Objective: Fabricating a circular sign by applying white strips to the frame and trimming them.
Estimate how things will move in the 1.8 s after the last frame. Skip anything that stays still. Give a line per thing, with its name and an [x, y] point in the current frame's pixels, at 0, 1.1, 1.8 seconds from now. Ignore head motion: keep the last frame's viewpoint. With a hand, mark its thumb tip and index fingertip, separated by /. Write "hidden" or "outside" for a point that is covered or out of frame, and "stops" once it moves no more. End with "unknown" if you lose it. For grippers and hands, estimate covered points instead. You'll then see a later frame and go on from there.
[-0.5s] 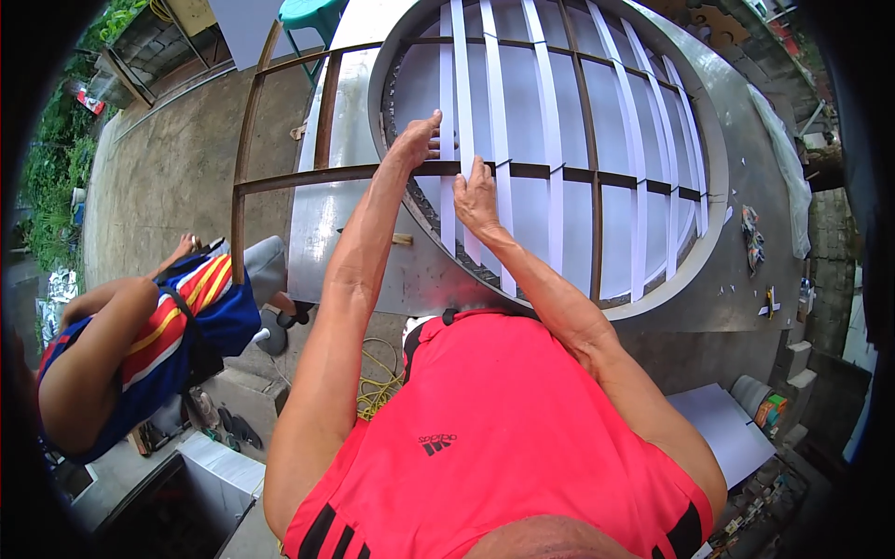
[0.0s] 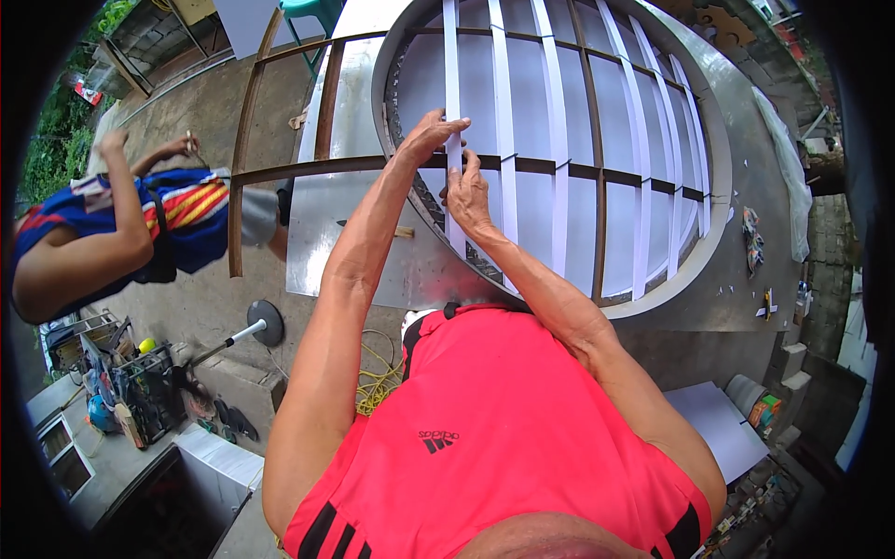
left hand: [471, 119]/[459, 121] [451, 84]/[459, 105] [451, 83]/[458, 108]
right hand: [450, 170]/[466, 148] [456, 191]/[457, 196] [458, 193]/[457, 199]

